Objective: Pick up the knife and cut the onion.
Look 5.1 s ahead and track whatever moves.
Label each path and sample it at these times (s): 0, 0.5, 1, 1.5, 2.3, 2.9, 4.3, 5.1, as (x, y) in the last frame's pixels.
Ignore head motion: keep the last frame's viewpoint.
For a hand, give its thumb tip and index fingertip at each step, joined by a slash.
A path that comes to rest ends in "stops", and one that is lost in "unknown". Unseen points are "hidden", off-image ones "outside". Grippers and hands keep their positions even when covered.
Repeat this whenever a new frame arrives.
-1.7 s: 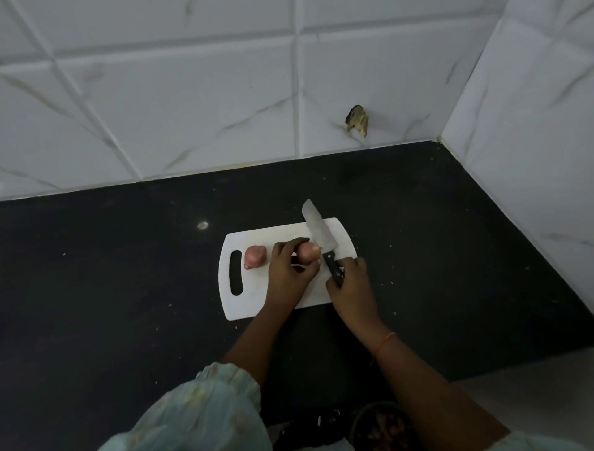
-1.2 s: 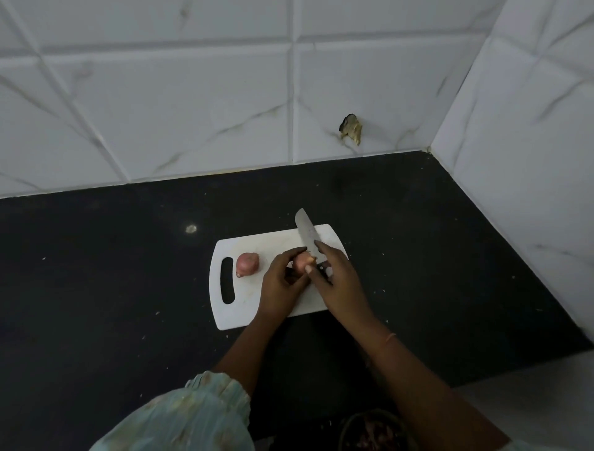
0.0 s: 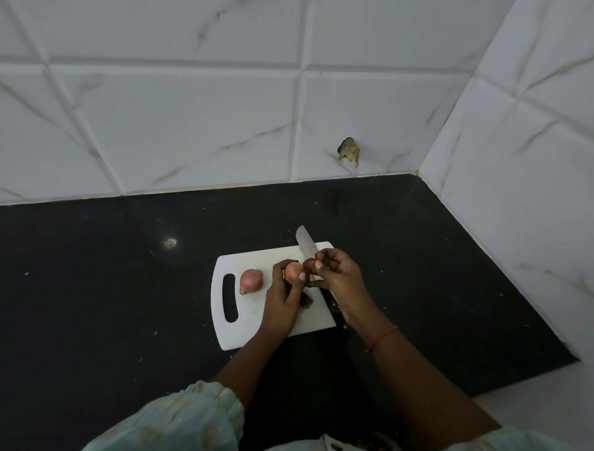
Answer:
small round red onion: (294, 272) (300, 277) (295, 277) (291, 279) (284, 281) (313, 258) (410, 267) (310, 253)
reddish onion peels: (311, 265) (282, 261) (282, 261) (282, 261) (330, 259) (363, 258) hidden (372, 273)
left hand: (300, 273)/(298, 267) (294, 270)/(302, 264) (297, 271)/(306, 278) (302, 277)/(299, 271) (275, 264)/(291, 275) (319, 254)/(319, 253) (391, 262)/(373, 271) (312, 251)/(316, 247)
right hand: (317, 264)/(316, 258) (301, 290)/(296, 261) (303, 277)/(297, 265) (329, 256)/(322, 259) (292, 263)/(285, 261) (362, 245)/(361, 244) (415, 255)/(408, 256) (331, 274)/(335, 270)

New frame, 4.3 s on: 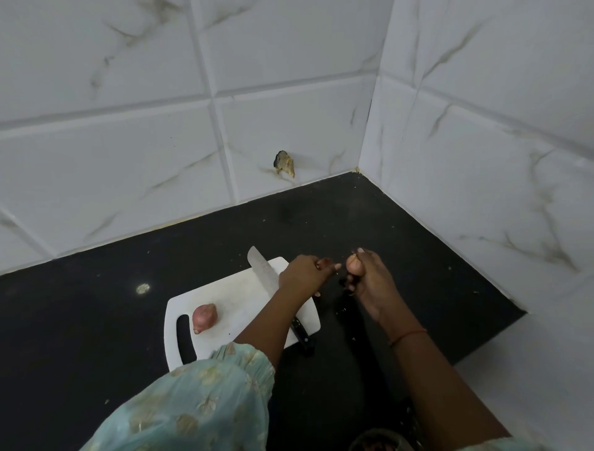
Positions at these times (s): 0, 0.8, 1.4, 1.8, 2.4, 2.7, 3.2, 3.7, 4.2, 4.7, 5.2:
kitchen knife with black handle: (274, 286) (274, 286) (286, 284) (269, 284) (267, 286) (263, 282) (258, 271) (258, 271) (259, 284) (269, 273) (241, 288)
small round red onion: (355, 265) (257, 275) (260, 282) (260, 284) (260, 283) (260, 284) (260, 284) (262, 284) (259, 285) (260, 288) (258, 291)
left hand: (339, 263)/(326, 276) (259, 272)/(263, 266) (266, 288)/(258, 270) (264, 288)/(256, 270) (262, 288)/(255, 270) (265, 290)/(257, 272) (265, 291)/(260, 272) (266, 292)/(259, 273) (265, 293)/(256, 274) (270, 296)/(260, 276) (269, 296)/(259, 279)
right hand: (357, 252)/(352, 254) (282, 290)/(287, 285) (292, 288)/(299, 296) (280, 288)/(290, 291) (281, 289)/(289, 296) (278, 285)/(288, 291) (277, 284)/(284, 287) (276, 286)/(284, 288) (277, 295)/(286, 296) (289, 293)/(293, 291) (266, 287)/(266, 277)

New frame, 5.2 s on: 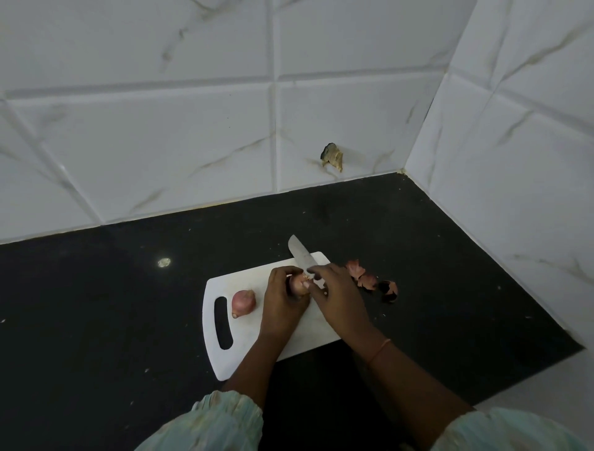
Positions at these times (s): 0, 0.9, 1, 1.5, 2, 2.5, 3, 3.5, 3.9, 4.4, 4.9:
kitchen knife with black handle: (316, 276) (316, 276) (316, 276) (316, 276) (316, 276) (316, 276) (316, 276) (345, 281) (333, 288) (323, 282) (322, 287)
left hand: (309, 291)/(301, 272) (312, 291)/(301, 280) (308, 292)/(296, 278) (318, 292)/(302, 265) (316, 295)/(307, 283) (316, 291)/(303, 277) (311, 287)/(301, 268) stops
right hand: (309, 282)/(309, 272) (315, 274)/(311, 272) (331, 265)/(328, 263) (323, 269)/(323, 266) (311, 281)/(310, 278) (347, 256)/(342, 257) (325, 287)/(335, 281) (335, 284)/(344, 276) (324, 291)/(332, 291) (325, 289)/(328, 287) (325, 301)/(331, 301)

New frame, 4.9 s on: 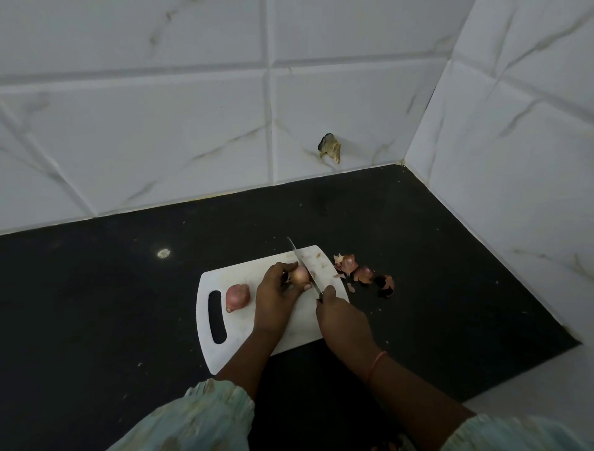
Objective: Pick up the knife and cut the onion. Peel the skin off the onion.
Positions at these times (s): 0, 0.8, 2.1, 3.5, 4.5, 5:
small round red onion: (299, 276) (284, 269) (318, 255) (353, 241) (346, 226) (339, 231)
left hand: (305, 284)/(298, 265) (276, 266)/(283, 258) (314, 238)/(326, 246) (341, 224)/(363, 239) (335, 208)/(355, 224) (326, 212)/(346, 230)
right hand: (320, 296)/(326, 296) (321, 295)/(328, 293) (315, 267)/(324, 241) (370, 239)/(368, 232) (354, 229)/(359, 225) (370, 226)/(366, 218)

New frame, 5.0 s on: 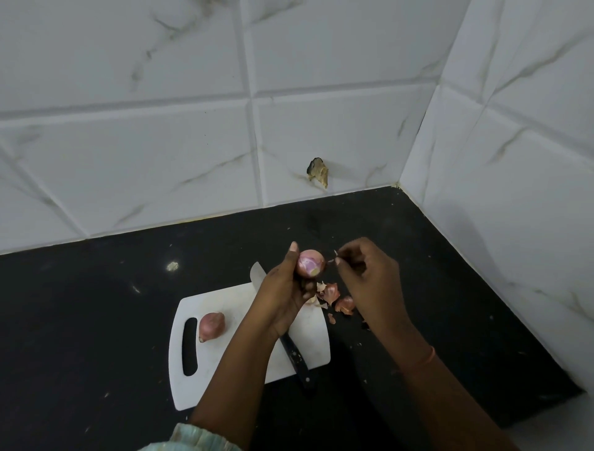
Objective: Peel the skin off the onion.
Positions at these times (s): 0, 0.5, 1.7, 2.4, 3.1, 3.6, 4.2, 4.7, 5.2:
small round red onion: (311, 263) (308, 264) (304, 266) (297, 265) (300, 262) (298, 260) stops
left hand: (296, 244)/(319, 262) (301, 238)/(316, 263) (299, 245)/(316, 265) (281, 244)/(312, 246) (293, 245)/(309, 254) (290, 243)/(308, 254) (304, 263)/(302, 241) stops
right hand: (342, 259)/(338, 250) (325, 264)/(322, 255) (314, 260)/(315, 256) (306, 266)/(305, 245) (311, 266)/(310, 250) (306, 267)/(307, 249) (314, 259)/(314, 253) (311, 260)/(314, 254) (314, 257)/(310, 242)

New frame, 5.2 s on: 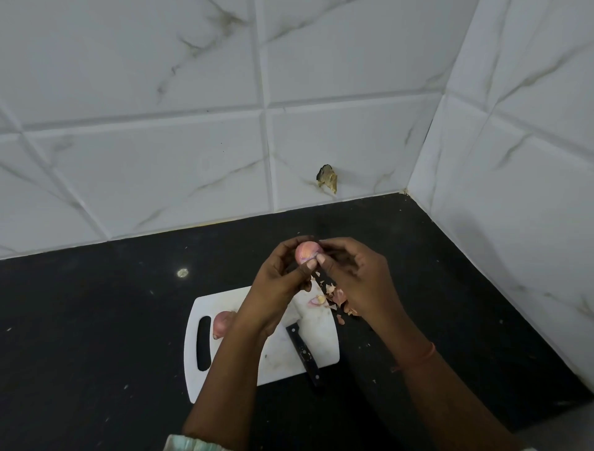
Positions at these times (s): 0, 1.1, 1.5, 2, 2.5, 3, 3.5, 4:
small round red onion: (309, 254) (308, 251) (310, 253) (324, 250) (332, 247) (330, 252) stops
left hand: (316, 264)/(313, 242) (301, 252)/(308, 237) (296, 244)/(313, 241) (306, 236)/(319, 243) (330, 263)/(324, 234) (331, 269)/(320, 243) (326, 266)/(327, 239) (326, 270)/(324, 245)
right hand: (324, 256)/(321, 242) (325, 254)/(326, 250) (321, 252)/(323, 246) (315, 267)/(321, 235) (351, 234)/(328, 238) (338, 240)/(321, 240) stops

